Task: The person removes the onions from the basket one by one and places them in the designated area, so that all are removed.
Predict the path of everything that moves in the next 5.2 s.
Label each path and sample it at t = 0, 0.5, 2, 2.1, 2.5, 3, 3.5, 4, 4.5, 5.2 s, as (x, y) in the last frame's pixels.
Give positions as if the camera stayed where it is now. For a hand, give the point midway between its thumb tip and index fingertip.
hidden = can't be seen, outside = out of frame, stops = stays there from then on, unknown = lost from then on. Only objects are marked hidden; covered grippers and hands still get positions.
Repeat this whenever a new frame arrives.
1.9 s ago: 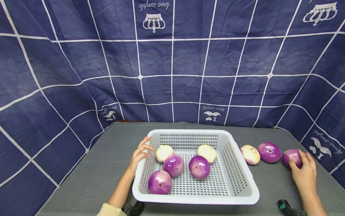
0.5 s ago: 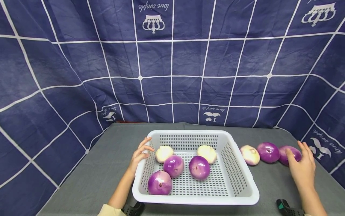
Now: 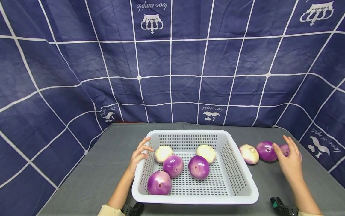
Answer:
right hand: (283, 142) (273, 138) (232, 150) (230, 151) (219, 159) (211, 161) (200, 168) (195, 169) (194, 172) (195, 172)

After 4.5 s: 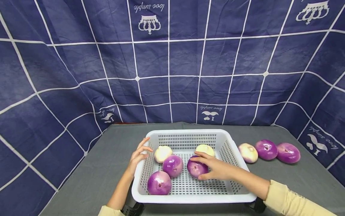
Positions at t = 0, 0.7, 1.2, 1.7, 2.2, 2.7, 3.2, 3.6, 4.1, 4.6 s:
purple onion: (198, 167) (198, 168) (199, 170) (201, 170) (206, 169) (213, 166) (225, 167) (237, 170) (258, 170) (264, 169)
right hand: (193, 172) (194, 172) (196, 173) (198, 173) (203, 172) (212, 170) (227, 171) (240, 176) (264, 174) (269, 170)

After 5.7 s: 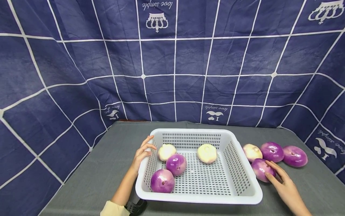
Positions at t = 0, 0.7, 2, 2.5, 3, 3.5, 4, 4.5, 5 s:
right hand: (267, 168) (266, 168) (240, 161) (229, 153) (222, 153) (217, 152) (213, 153) (207, 156) (205, 155)

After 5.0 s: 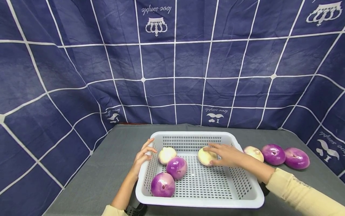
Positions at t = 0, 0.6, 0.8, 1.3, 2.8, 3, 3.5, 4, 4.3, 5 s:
white onion: (208, 157) (207, 156) (207, 157) (211, 159) (224, 160) (228, 159) (239, 158) (255, 163) (265, 165) (285, 168)
right hand: (206, 158) (205, 159) (205, 159) (208, 161) (223, 161) (228, 162) (240, 165) (257, 171) (268, 172) (287, 170)

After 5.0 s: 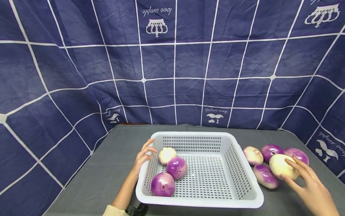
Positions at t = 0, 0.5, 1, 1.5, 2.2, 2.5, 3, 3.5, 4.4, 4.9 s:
right hand: (287, 170) (290, 170) (286, 171) (285, 169) (283, 167) (278, 165) (261, 170) (238, 172) (197, 175) (180, 174)

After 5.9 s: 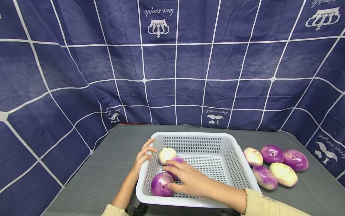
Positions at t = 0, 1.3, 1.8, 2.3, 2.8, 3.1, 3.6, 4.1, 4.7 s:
large purple onion: (163, 185) (162, 185) (163, 185) (163, 185) (165, 184) (167, 184) (171, 183) (178, 179) (189, 175)
right hand: (163, 179) (156, 188) (156, 190) (156, 190) (157, 189) (159, 189) (163, 187) (171, 181) (187, 179)

